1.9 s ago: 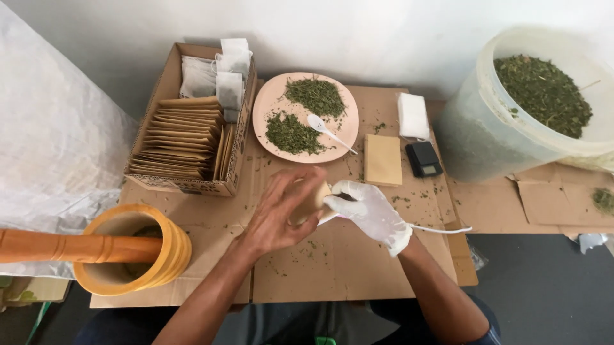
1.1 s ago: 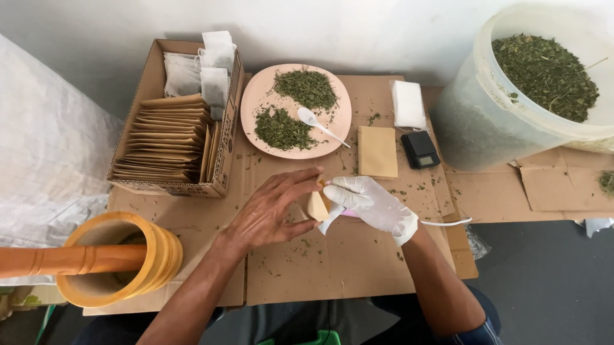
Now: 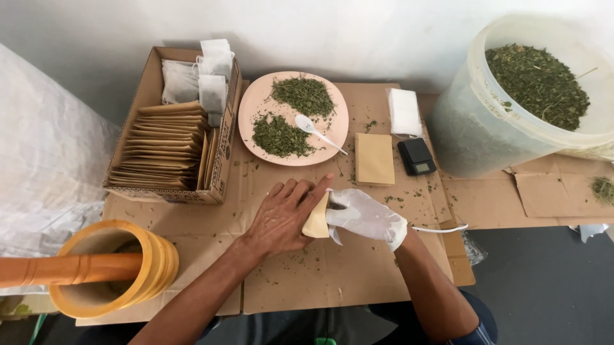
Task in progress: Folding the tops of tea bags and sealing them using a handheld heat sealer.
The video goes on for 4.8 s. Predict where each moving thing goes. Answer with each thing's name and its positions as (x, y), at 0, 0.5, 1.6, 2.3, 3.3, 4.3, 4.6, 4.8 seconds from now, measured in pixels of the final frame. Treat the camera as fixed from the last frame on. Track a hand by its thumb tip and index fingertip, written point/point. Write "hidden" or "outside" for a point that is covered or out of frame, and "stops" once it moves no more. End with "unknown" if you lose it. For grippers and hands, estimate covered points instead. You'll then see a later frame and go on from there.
brown paper pouch: (318, 217) (323, 219) (323, 219) (312, 214) (304, 203) (300, 203) (304, 204) (305, 203)
white filled tea bag: (335, 232) (342, 231) hidden (335, 198) (320, 187) (311, 198) (312, 203) (312, 203)
left hand: (314, 230)/(332, 178) (318, 231)/(338, 184) (330, 229)/(335, 190) (331, 230)/(312, 174) (322, 215)/(291, 164) (310, 211)/(297, 170) (313, 211)/(306, 176) (309, 210)/(307, 178)
right hand: (313, 218)/(316, 223) (327, 220)/(334, 215) (319, 215)/(314, 199) (340, 199)/(338, 189) (312, 196)/(312, 181) (309, 213)/(303, 202) (294, 220)/(287, 206) (294, 220)/(284, 207)

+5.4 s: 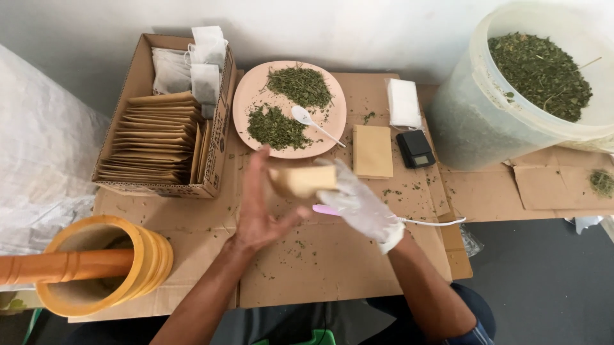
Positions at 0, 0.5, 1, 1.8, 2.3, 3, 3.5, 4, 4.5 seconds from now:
brown paper pouch: (305, 180) (306, 186) (306, 190) (299, 190) (299, 216) (301, 224) (297, 220) (296, 202) (293, 196)
pink handheld heat sealer: (328, 209) (328, 209) (328, 209) (328, 209) (328, 209) (328, 209) (328, 209) (328, 209) (348, 208)
left hand: (307, 204)/(270, 147) (281, 195)/(282, 185) (293, 205)/(292, 194) (297, 210)/(296, 183) (289, 197)/(286, 214) (291, 193)/(299, 189) (280, 187)/(283, 185) (284, 190)/(291, 192) (275, 186)/(284, 188)
right hand: (313, 195)/(305, 179) (312, 210)/(304, 187) (309, 210)/(301, 185) (314, 193)/(319, 183) (312, 201)/(319, 192) (309, 200)/(312, 199) (310, 197)/(310, 200) (329, 174)/(328, 170) (349, 230)/(356, 195)

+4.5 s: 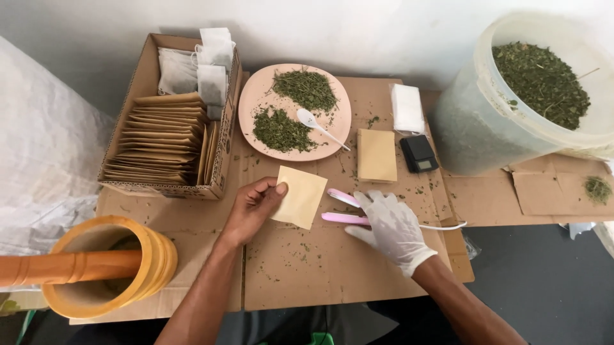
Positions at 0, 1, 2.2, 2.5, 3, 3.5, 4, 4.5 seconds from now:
brown paper pouch: (298, 197) (306, 207) (304, 211) (305, 213) (307, 209) (306, 211) (307, 205) (310, 206)
pink handheld heat sealer: (353, 210) (334, 194) (328, 190) stops
left hand: (281, 187)/(289, 189) (299, 192)/(308, 194) (293, 190)/(303, 178) (291, 194)/(299, 181) (297, 193)/(302, 175) (296, 194)/(300, 174) (304, 194)/(309, 179) (303, 193)/(310, 196)
right hand: (352, 232)/(359, 197) (332, 206)/(337, 182) (329, 200)/(330, 184) (330, 197)/(329, 180) (331, 198)/(327, 181) (330, 198)/(327, 182) (328, 198)/(332, 180) (333, 194)/(327, 194)

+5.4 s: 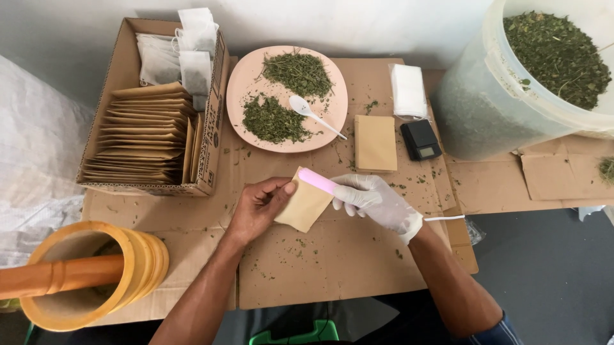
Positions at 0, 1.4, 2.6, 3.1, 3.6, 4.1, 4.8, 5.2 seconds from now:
brown paper pouch: (304, 201) (304, 200) (303, 201) (303, 200) (302, 199) (303, 200) (285, 183) (282, 178)
pink handheld heat sealer: (326, 185) (328, 179) (327, 179) (327, 178) (327, 179) (327, 178) (363, 167) (340, 190)
left hand: (293, 186)/(303, 186) (289, 182)/(303, 173) (290, 179)/(304, 173) (289, 181)/(303, 173) (289, 181)/(302, 172) (289, 181)/(302, 173) (261, 171)/(273, 168) (255, 172)/(265, 168)
right hand: (332, 187)/(324, 186) (331, 187)/(330, 169) (329, 187)/(332, 169) (329, 188)/(331, 168) (329, 187)/(331, 168) (328, 188)/(331, 169) (350, 184)/(361, 155) (340, 205)/(346, 176)

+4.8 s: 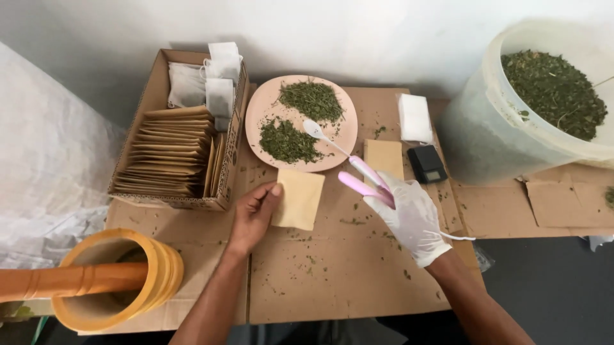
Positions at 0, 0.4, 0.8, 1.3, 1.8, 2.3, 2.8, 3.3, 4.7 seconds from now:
brown paper pouch: (297, 199) (294, 195) (295, 195) (303, 198) (305, 197) (330, 207) (294, 167) (186, 129) hidden
pink handheld heat sealer: (372, 185) (350, 207) (348, 207) (358, 213) stops
left hand: (275, 187)/(286, 184) (268, 188)/(277, 185) (269, 185)/(280, 181) (275, 188)/(287, 185) (277, 186)/(290, 184) (321, 205)/(327, 185) (248, 173)/(257, 176) (164, 125)/(165, 133) (197, 168)/(193, 160)
right hand: (359, 201)/(369, 175) (349, 222)/(354, 194) (336, 212)/(339, 192) (322, 200)/(322, 193) (323, 201)/(324, 197) (332, 189)/(331, 180) (330, 165)/(329, 152) (368, 196)/(370, 184) (326, 232)/(321, 226)

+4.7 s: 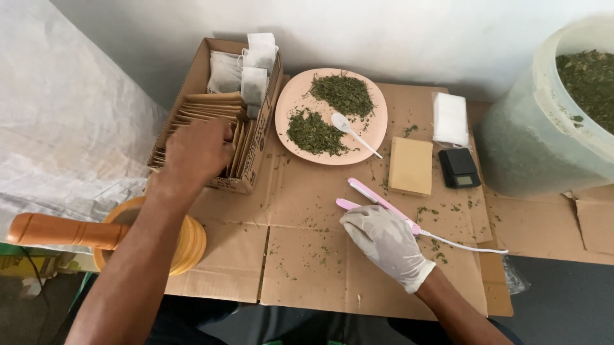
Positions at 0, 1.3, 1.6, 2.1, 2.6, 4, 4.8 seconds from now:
white filled tea bag: (253, 86) (253, 86) (253, 86) (254, 81) (249, 83) (371, 197) (351, 211)
left hand: (230, 150)/(227, 143) (226, 59)/(220, 67) (252, 84)/(237, 84) (251, 81)/(238, 84) (251, 87)/(239, 75) (363, 190)/(362, 188) (347, 212)/(349, 176)
right hand: (346, 226)/(342, 219) (337, 225)/(330, 221) (339, 222)/(330, 220) (336, 219)/(327, 215) (336, 221)/(327, 218) (379, 194)/(378, 197) (364, 203)/(365, 200)

